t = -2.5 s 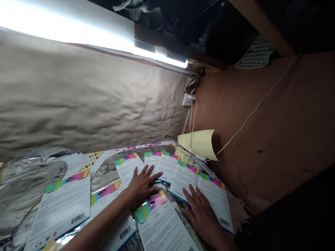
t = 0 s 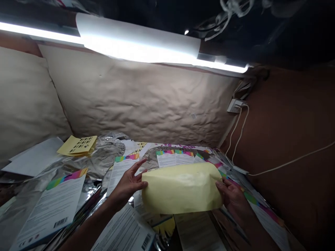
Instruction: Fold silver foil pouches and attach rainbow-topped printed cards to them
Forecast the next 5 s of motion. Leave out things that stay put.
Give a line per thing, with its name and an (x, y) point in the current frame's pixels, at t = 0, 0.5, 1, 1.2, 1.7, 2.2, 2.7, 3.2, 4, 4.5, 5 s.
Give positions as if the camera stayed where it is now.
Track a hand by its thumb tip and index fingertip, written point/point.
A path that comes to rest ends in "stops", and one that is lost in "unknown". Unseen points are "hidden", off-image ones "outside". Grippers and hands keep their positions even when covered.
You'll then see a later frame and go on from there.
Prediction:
yellow sticker backing sheet: (182, 188) (179, 201) (182, 208) (176, 207) (175, 205) (177, 203) (175, 204) (174, 202) (173, 199) (175, 193) (182, 200)
left hand: (149, 182)/(147, 159) (155, 199)/(159, 188) (153, 200)/(154, 185) (150, 196)/(154, 194) (147, 193)/(151, 195) (148, 193)/(151, 197) (148, 192)/(149, 198) (149, 200)/(148, 196) (148, 194)/(144, 201) (145, 182)/(146, 188) (148, 186)/(150, 191)
right hand: (216, 181)/(212, 171) (192, 199)/(191, 179) (164, 195)/(162, 196) (160, 194)/(161, 195) (155, 190)/(153, 192) (156, 190)/(154, 191) (155, 190)/(152, 193) (156, 188)/(153, 189) (152, 188)/(148, 186) (158, 179)/(154, 178) (153, 185)/(149, 185)

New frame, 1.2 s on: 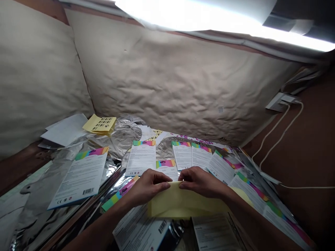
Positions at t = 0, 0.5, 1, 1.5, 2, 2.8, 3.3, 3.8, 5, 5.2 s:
yellow sticker backing sheet: (194, 200) (191, 197) (192, 196) (191, 196) (189, 194) (189, 191) (192, 186) (200, 194) (203, 197) (203, 196)
left hand: (172, 186)/(174, 184) (167, 181)/(170, 184) (168, 182)/(169, 186) (167, 181)/(167, 186) (168, 188)/(166, 184) (167, 183)/(163, 188) (166, 171)/(164, 176) (168, 175)/(169, 180) (165, 175)/(166, 183) (171, 178)/(170, 183)
right hand: (181, 186)/(181, 187) (175, 180)/(172, 181) (175, 180)/(173, 181) (174, 180)/(171, 182) (175, 178)/(172, 179) (171, 177)/(168, 175) (178, 170)/(174, 168) (172, 175)/(169, 174) (169, 174)/(168, 176) (172, 171)/(171, 173)

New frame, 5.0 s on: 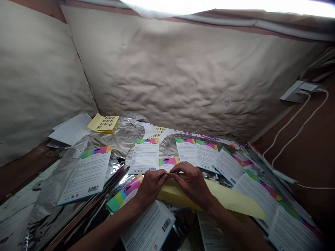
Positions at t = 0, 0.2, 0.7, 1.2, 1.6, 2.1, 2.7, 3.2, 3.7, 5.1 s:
yellow sticker backing sheet: (209, 197) (210, 195) (211, 195) (211, 193) (214, 196) (214, 198) (213, 197) (214, 196) (211, 190) (207, 187)
left hand: (168, 174)/(170, 181) (175, 177)/(174, 181) (173, 174)/(172, 177) (172, 174)/(172, 174) (173, 180)/(176, 182) (173, 180)/(176, 183) (173, 176)/(176, 174) (174, 175)/(174, 177) (173, 180)/(172, 182) (174, 179)/(171, 183)
right hand: (172, 173)/(171, 174) (176, 170)/(174, 171) (174, 173)/(172, 171) (174, 173)/(171, 173) (176, 177)/(173, 178) (178, 175)/(174, 176) (177, 173)/(175, 172) (177, 172)/(172, 167) (178, 177)/(172, 176) (176, 176)/(169, 174)

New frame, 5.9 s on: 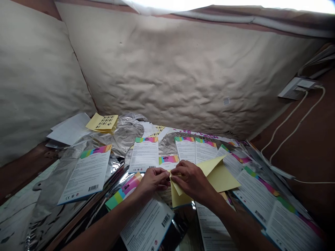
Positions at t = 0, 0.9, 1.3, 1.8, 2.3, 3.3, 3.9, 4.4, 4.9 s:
yellow sticker backing sheet: (204, 181) (207, 182) (206, 182) (208, 180) (208, 182) (198, 179) (198, 182) (199, 182) (203, 182)
left hand: (172, 172)/(170, 177) (175, 178)/(173, 183) (177, 178)/(174, 186) (178, 181)/(176, 189) (175, 181)/(175, 187) (170, 191)/(171, 190) (171, 186)/(170, 186) (174, 176)/(174, 173) (169, 168)/(168, 170)
right hand: (173, 177)/(170, 175) (178, 177)/(175, 181) (178, 179)/(176, 183) (179, 182)/(179, 186) (179, 176)/(176, 182) (169, 163)/(169, 165) (168, 164)/(167, 168) (176, 175)/(170, 167) (183, 165)/(178, 157)

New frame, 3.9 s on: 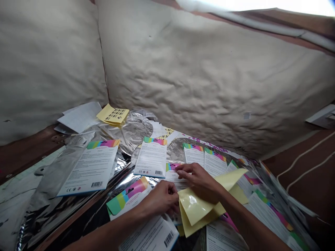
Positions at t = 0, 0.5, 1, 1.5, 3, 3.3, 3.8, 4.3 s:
yellow sticker backing sheet: (210, 201) (216, 203) (218, 203) (217, 205) (216, 213) (221, 217) (204, 213) (184, 201)
left hand: (179, 198)/(177, 198) (188, 189)/(186, 185) (183, 179)/(178, 180) (185, 181)/(181, 166) (182, 179)/(181, 184) (182, 177)/(180, 185) (175, 175)/(173, 183) (174, 179)/(173, 187)
right hand: (179, 173)/(176, 176) (190, 189)/(182, 178) (196, 178)/(190, 167) (190, 186)/(184, 179) (190, 182)/(185, 181) (187, 179)/(184, 181) (170, 148)/(174, 150) (154, 142)/(158, 145)

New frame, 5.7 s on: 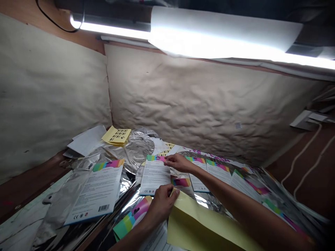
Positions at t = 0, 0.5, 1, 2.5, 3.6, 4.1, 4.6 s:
yellow sticker backing sheet: (207, 227) (224, 229) (216, 215) (213, 193) (217, 203) (217, 207) (217, 203)
left hand: (179, 189)/(177, 199) (191, 204)/(184, 175) (183, 185)/(181, 195) (188, 197)/(188, 196) (185, 191)/(184, 191) (186, 194)/(186, 189) (183, 189)/(183, 188)
right hand: (165, 163)/(167, 167) (202, 206)/(199, 204) (196, 200)/(187, 194) (201, 197)/(198, 189) (189, 189)/(188, 192) (190, 187)/(187, 188) (188, 185)/(184, 188)

